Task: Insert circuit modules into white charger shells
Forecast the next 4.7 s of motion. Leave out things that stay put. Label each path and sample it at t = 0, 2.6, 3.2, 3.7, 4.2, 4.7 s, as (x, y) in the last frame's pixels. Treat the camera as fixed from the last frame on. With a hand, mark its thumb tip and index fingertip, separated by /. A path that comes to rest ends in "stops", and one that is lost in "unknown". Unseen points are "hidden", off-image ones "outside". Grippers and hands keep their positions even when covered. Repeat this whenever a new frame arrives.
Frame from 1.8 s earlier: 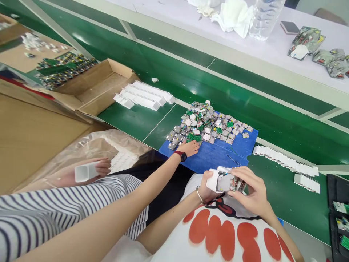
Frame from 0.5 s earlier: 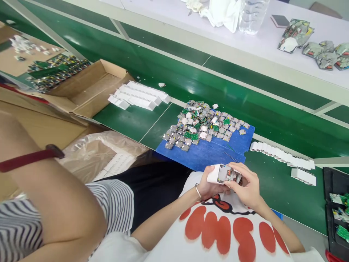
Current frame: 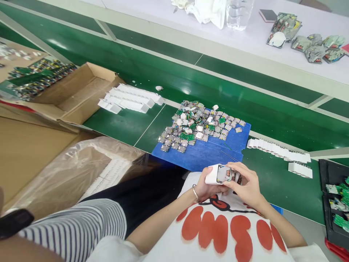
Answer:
bunch of four white charger shells: (222, 175) (217, 182) (224, 183) (242, 183) (275, 174) (280, 162)
gray circuit module: (224, 174) (211, 182) (213, 178) (243, 178) hidden hidden
left hand: (212, 166)/(227, 173) (205, 172)/(219, 176) (216, 165)/(229, 179) (242, 168)/(243, 182) (227, 149)/(229, 153) (215, 155)/(216, 153)
right hand: (224, 181)/(224, 169) (215, 193)/(211, 172) (213, 177)/(206, 170) (241, 169)/(236, 179) (275, 166)/(269, 168) (273, 161)/(284, 155)

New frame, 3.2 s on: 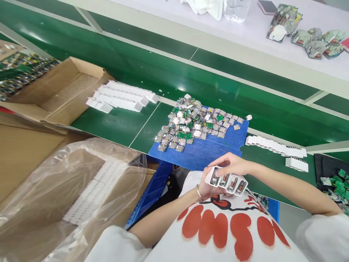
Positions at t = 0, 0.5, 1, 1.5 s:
bunch of four white charger shells: (226, 181) (243, 180) (274, 170) (278, 157)
gray circuit module: (215, 177) (244, 175) hidden hidden
left hand: (217, 164)/(231, 177) (242, 165)/(244, 179) (226, 147)/(228, 150) (215, 153)/(216, 151)
right hand: (215, 176)/(208, 169) (242, 166)/(237, 177) (274, 162)/(268, 164) (271, 157)/(282, 151)

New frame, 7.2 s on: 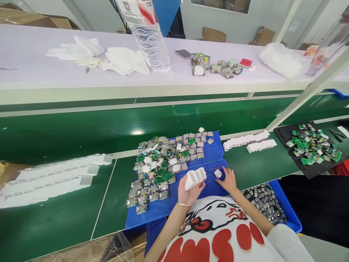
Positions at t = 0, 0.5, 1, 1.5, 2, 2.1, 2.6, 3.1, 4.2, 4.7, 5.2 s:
small bunch of white charger shells: (193, 178) (199, 177) (201, 182) (205, 182) (205, 181) (205, 182) (204, 183) (205, 185) (210, 181) (200, 187) (141, 218)
single white charger shell: (202, 174) (208, 171) (211, 174) (216, 175) (217, 175) (216, 175) (217, 177) (217, 180) (237, 155) (245, 146) hidden
white-padded circuit module: (218, 173) (225, 166) (217, 174) (218, 173) (219, 173) (219, 173) (217, 176) (218, 180) hidden hidden hidden
left hand: (189, 174)/(195, 172) (193, 174)/(199, 172) (195, 176)/(206, 170) (198, 178)/(208, 170) (198, 177)/(207, 173) (198, 178)/(206, 174) (198, 179)/(208, 176) (200, 180)/(212, 176) (209, 176)/(215, 174) (198, 182)/(202, 182) (135, 213)/(146, 210)
right hand: (219, 178)/(222, 166) (226, 169)/(224, 163) (222, 179)/(219, 170) (223, 178)/(220, 169) (224, 178)/(222, 169) (224, 178)/(221, 171) (222, 179)/(218, 167) (220, 181)/(212, 173) (234, 153)/(233, 150) (245, 148)/(244, 145) (198, 146)/(196, 141)

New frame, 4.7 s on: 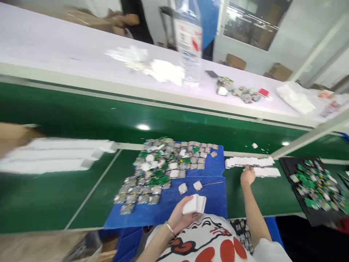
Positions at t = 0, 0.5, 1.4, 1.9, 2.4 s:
small bunch of white charger shells: (195, 205) (126, 224) outside outside (65, 243)
bunch of three white charger shells: hidden hidden (47, 177) (52, 179) (164, 169)
left hand: (195, 198)/(198, 199) (123, 215)/(135, 216) unknown
right hand: (247, 172)/(246, 168) (202, 159)/(202, 153) (42, 188)/(37, 177) (43, 185)/(49, 176) (159, 172)/(166, 165)

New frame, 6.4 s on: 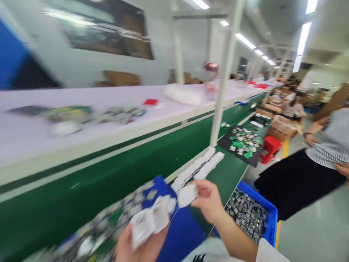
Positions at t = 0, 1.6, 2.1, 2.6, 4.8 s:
small bunch of white charger shells: (149, 223) outside (138, 248) (151, 236) hidden
white-padded circuit module: (187, 195) (128, 255) (150, 237) (164, 226) hidden
left hand: (132, 221)/(145, 215) (113, 253)/(130, 236) unknown
right hand: (187, 213)/(189, 188) (146, 261)/(143, 230) (214, 145)/(214, 143) (188, 162)/(186, 159) (247, 144)/(245, 145)

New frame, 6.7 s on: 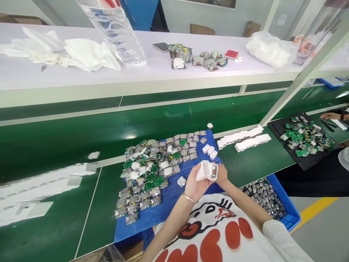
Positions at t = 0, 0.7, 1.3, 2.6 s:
small bunch of white charger shells: (207, 171) (206, 174) (207, 178) (208, 175)
white-padded circuit module: hidden (213, 174) (214, 182) (209, 173)
left hand: (202, 164)/(211, 162) (205, 167)/(212, 167) (204, 175)/(212, 169) (204, 168)/(215, 170)
right hand: (211, 168)/(213, 166) (213, 189)/(218, 169) (216, 198)/(219, 176) (212, 180)/(213, 164)

